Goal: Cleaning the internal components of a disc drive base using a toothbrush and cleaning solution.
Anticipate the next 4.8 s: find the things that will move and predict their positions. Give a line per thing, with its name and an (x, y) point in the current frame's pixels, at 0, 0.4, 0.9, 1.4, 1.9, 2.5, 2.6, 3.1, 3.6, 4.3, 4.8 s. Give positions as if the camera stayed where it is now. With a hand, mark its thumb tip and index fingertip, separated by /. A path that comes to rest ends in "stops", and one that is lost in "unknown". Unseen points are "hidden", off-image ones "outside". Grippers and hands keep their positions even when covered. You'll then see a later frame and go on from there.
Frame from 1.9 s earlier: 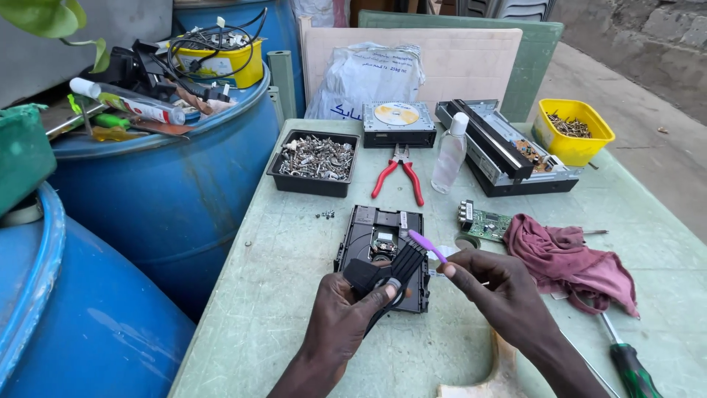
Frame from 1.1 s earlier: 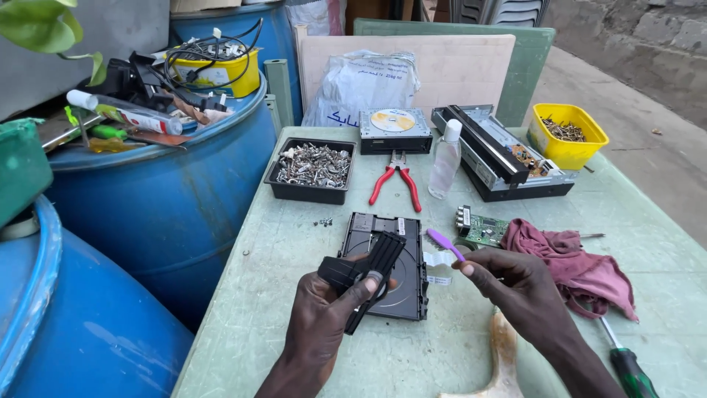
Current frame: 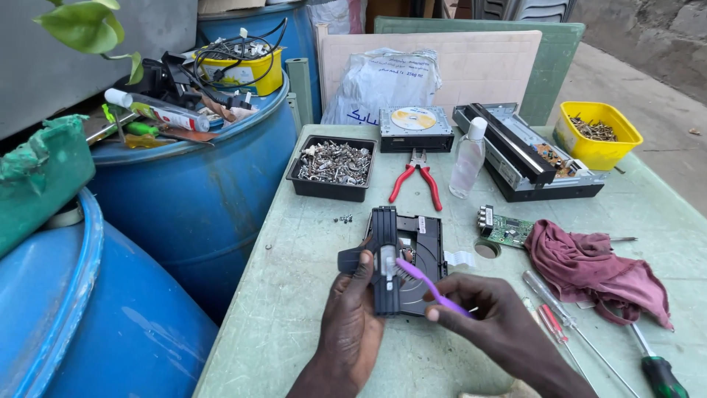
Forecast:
black plastic disc clamp bracket: (383, 261) (400, 266) (357, 282) (355, 284) (349, 281) (363, 280) (363, 279) (371, 283) (375, 289) (368, 289) (393, 309)
purple toothbrush: (435, 292) (423, 292) (431, 326) (421, 321) (429, 306) (422, 323) (427, 320) (426, 309) (415, 328) (414, 327) (434, 292)
left hand: (371, 255)/(390, 240) (386, 263)/(407, 237) (344, 269)/(359, 239) (358, 271)/(361, 233) (347, 269)/(350, 233) (365, 270)/(371, 225) (365, 269)/(372, 225) (371, 271)/(382, 230) (367, 264)/(397, 235) (330, 251)/(390, 233) (372, 265)/(424, 256)
right hand: (423, 314)/(422, 310) (414, 316)/(423, 327) (427, 333)/(414, 336) (425, 324)/(412, 314) (440, 312)/(426, 299) (429, 327)/(410, 311) (431, 327)/(414, 310) (434, 316)/(418, 303) (424, 329)/(406, 316) (419, 335)/(404, 329) (443, 303)/(441, 305)

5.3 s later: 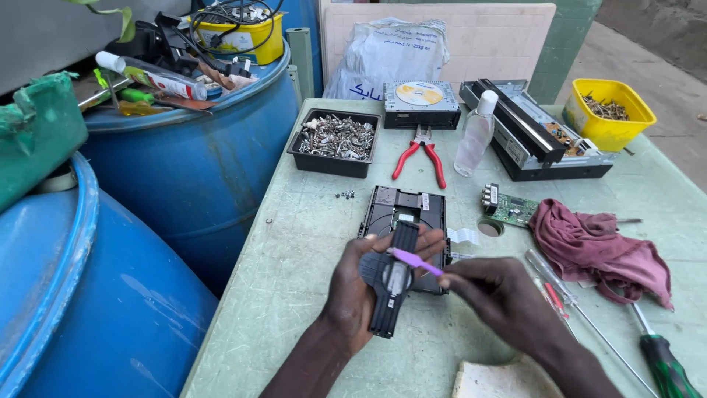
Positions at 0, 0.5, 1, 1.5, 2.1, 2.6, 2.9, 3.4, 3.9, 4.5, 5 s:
black plastic disc clamp bracket: (394, 279) (395, 278) (379, 257) (400, 273) (404, 277) (401, 282) (400, 283) (401, 281) (394, 268) (354, 235) (336, 229)
purple toothbrush: (433, 270) (432, 265) (440, 266) (427, 269) (432, 261) (430, 268) (429, 269) (440, 263) (449, 245) (447, 265) (472, 234)
left hand: (379, 238)/(428, 229) (374, 231)/(426, 228) (332, 213)/(397, 206) (360, 231)/(414, 226) (364, 234)/(401, 232) (362, 240)/(406, 231) (363, 240)/(410, 228) (362, 235)/(417, 232) (342, 218)/(419, 216) (344, 224)/(362, 187) (332, 217)/(332, 198)
right hand: (442, 279)/(437, 285) (438, 278)/(436, 288) (445, 285)/(433, 288) (430, 280)/(436, 293) (435, 271)/(451, 293) (431, 277)/(442, 299) (430, 277)/(444, 301) (443, 271)/(448, 287) (450, 261)/(463, 287) (456, 269)/(461, 286) (474, 247)/(471, 258)

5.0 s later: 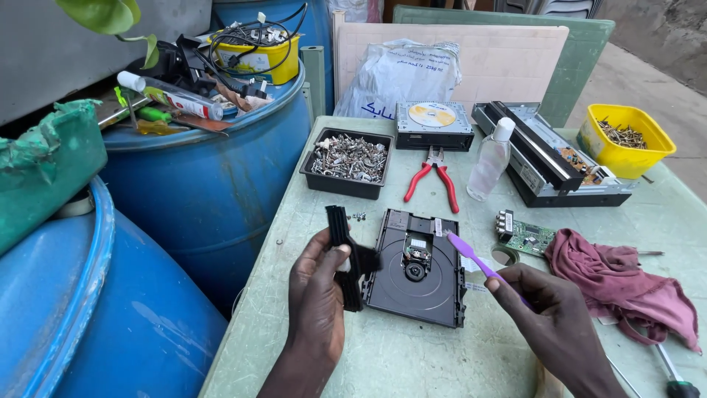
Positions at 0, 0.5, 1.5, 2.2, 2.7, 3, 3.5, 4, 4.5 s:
black plastic disc clamp bracket: (347, 259) (378, 263) (392, 280) (407, 298) (382, 286) (392, 288) (391, 291) (384, 289) (378, 279)
purple toothbrush: (486, 270) (444, 291) (427, 296) (446, 314) (441, 340) (429, 364) (418, 371) (413, 375) (434, 378)
left hand: (344, 247)/(344, 226) (367, 254)/(361, 231) (394, 280)/(389, 243) (405, 296)/(410, 261) (381, 283)/(393, 242) (381, 272)/(406, 235) (378, 269)/(398, 237) (374, 270)/(408, 230) (366, 264)/(395, 224)
right hand: (489, 284)/(485, 294) (454, 308)/(451, 314) (464, 319)/(441, 280) (476, 336)/(449, 299) (466, 354)/(446, 326) (448, 367)/(439, 368) (441, 369)/(433, 364) (431, 376)/(426, 370) (455, 386)/(446, 378)

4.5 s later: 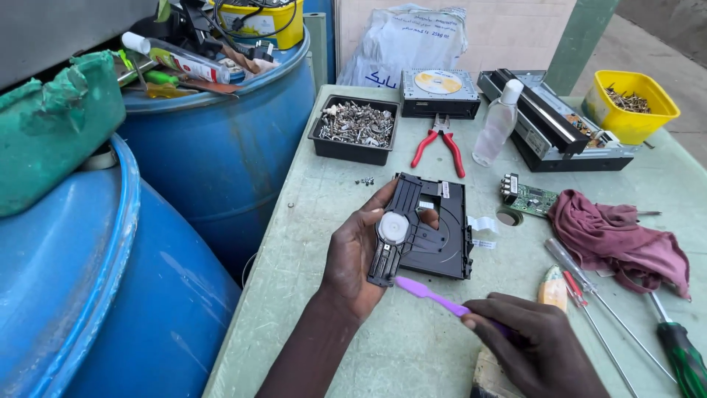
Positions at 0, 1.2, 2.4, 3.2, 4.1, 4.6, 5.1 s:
black plastic disc clamp bracket: (393, 229) (385, 225) (395, 228) (413, 237) (390, 231) (400, 230) (409, 239)
purple toothbrush: (451, 306) (549, 255) (507, 275) stops
maroon cloth rag: (615, 242) (615, 242) outside (405, 292) (412, 321) (411, 318) (410, 326)
left hand: (382, 213)/(408, 178) (367, 207)/(387, 175) (377, 211)/(396, 179) (401, 223)/(417, 190) (373, 208)/(392, 172) (390, 215)/(401, 169) (407, 223)/(422, 178)
right hand: (466, 323)/(457, 319) (557, 282)/(554, 241) outside (413, 298)/(397, 282) (400, 293)/(393, 274) (383, 291)/(399, 276) (409, 270)/(412, 286)

